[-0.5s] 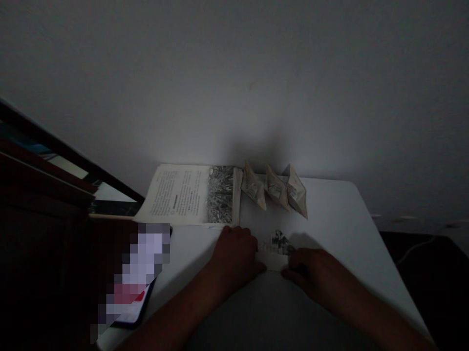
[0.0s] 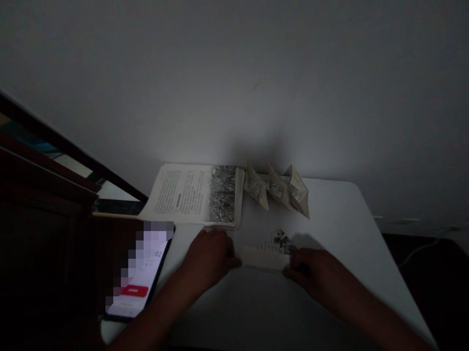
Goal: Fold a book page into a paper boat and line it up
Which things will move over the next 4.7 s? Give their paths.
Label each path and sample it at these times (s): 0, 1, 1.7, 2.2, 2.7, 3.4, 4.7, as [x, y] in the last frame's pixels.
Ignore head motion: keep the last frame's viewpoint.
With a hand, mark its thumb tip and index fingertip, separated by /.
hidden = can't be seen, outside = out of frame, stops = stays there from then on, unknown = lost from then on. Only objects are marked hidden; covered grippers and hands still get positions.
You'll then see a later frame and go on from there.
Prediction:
folded book page: [267, 252] [280, 252] [282, 255] [283, 255] [283, 254] [298, 242] [283, 260]
left hand: [239, 261]/[230, 258] [276, 294]/[285, 268] [280, 282]/[282, 252] [279, 274]/[283, 242] [287, 271]/[286, 231] [277, 246]/[278, 250] [278, 244]/[274, 261]
right hand: [289, 271]/[296, 278] [307, 296]/[292, 271] [294, 283]/[283, 254] [293, 272]/[285, 241] [291, 257]/[282, 230] [352, 213]/[323, 221] [292, 239]/[288, 243]

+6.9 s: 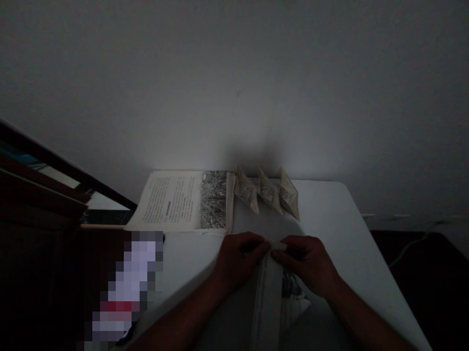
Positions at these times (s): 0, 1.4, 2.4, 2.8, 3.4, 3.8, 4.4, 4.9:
folded book page: [277, 298] [281, 215] [276, 231] [272, 253] [274, 271] [274, 273] [277, 265] [277, 259]
left hand: [267, 246]/[268, 252] [271, 248]/[266, 255] [270, 248]/[264, 255] [266, 243]/[268, 251] [269, 249]/[268, 266] [273, 254]/[272, 271] [275, 260]/[268, 231] [274, 264]/[279, 239]
right hand: [273, 254]/[275, 259] [284, 251]/[285, 254] [290, 236]/[292, 251] [287, 242]/[283, 241] [282, 247]/[278, 245] [282, 246]/[280, 245] [284, 247]/[287, 249] [289, 247]/[287, 244]

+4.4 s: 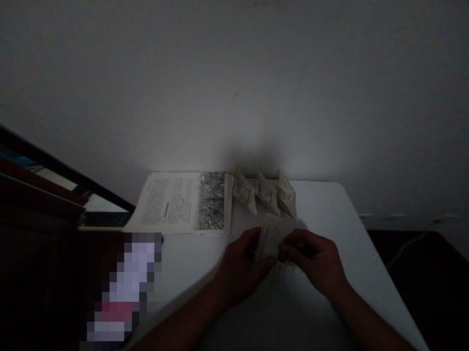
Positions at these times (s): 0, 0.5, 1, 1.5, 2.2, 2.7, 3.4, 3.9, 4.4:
folded book page: [274, 265] [274, 259] [273, 261] [276, 263] [283, 250] [281, 245] [281, 244] [281, 244] [281, 240]
left hand: [273, 260]/[266, 231] [271, 264]/[276, 239] [271, 282]/[278, 245] [257, 260]/[263, 229] [260, 261]/[263, 252] [258, 252]/[259, 249] [259, 248]/[255, 250] [255, 257]/[255, 255] [255, 260]/[250, 258]
right hand: [281, 247]/[284, 249] [286, 247]/[284, 244] [281, 250]/[277, 243] [305, 263]/[300, 260] [293, 276]/[283, 271] [274, 277]/[267, 268] [273, 279]/[268, 267] [274, 274]/[268, 271] [266, 263]/[268, 268]

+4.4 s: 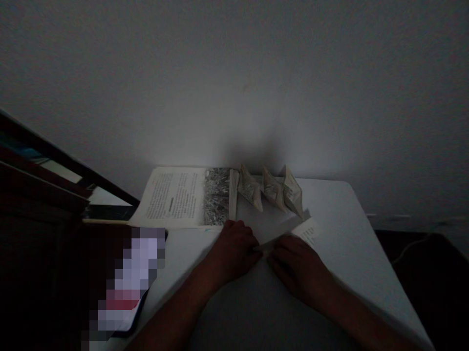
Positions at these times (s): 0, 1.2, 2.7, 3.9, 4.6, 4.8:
folded book page: [287, 237] [289, 236] [287, 237] [288, 238] [290, 239] [291, 253]
left hand: [260, 256]/[255, 255] [260, 256]/[254, 256] [261, 259]/[255, 254] [265, 259]/[256, 250] [271, 254]/[266, 250] [269, 250]/[267, 250]
right hand: [272, 260]/[273, 265] [272, 257]/[275, 264] [282, 262]/[274, 253] [287, 263]/[277, 256] [303, 266]/[291, 268] [321, 253]/[317, 254]

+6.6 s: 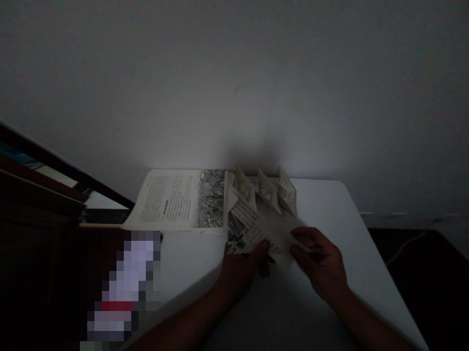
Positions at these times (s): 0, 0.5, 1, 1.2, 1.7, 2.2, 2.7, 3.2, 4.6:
folded book page: [254, 229] [245, 224] [254, 231] [256, 231] [255, 232] [253, 236] stops
left hand: [266, 240]/[264, 271] [260, 235]/[259, 268] [266, 242]/[269, 270] [267, 244]/[268, 277] [270, 247]/[272, 275] [273, 251]/[271, 281] [274, 251]/[272, 279] [273, 249]/[274, 280] [271, 250]/[264, 276]
right hand: [291, 247]/[293, 237] [289, 257]/[279, 246] [286, 251]/[283, 253] [287, 250]/[285, 253] [286, 250]/[285, 251] [286, 255]/[298, 252] [279, 256]/[277, 259] [283, 252]/[278, 264] [294, 258]/[285, 260]

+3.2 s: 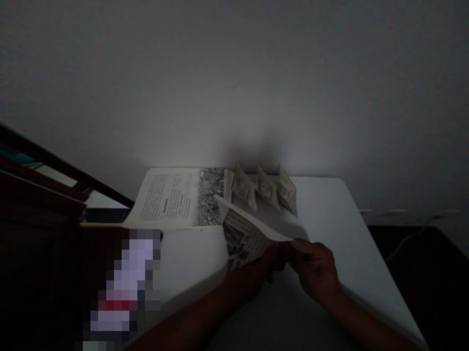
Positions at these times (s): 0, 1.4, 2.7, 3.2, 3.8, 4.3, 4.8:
folded book page: [251, 235] [253, 233] [284, 248] [278, 250] [275, 258] [282, 247] [278, 252]
left hand: [273, 246]/[274, 276] [271, 247]/[264, 273] [269, 274]/[270, 278] [261, 273]/[267, 266] [256, 260]/[251, 251] [239, 232]/[248, 236] [249, 239]/[252, 234]
right hand: [282, 249]/[277, 261] [293, 255]/[284, 257] [309, 240]/[292, 238] [326, 228]/[310, 216] [307, 243]/[303, 240] [316, 233]/[308, 230] [306, 235]/[302, 228]

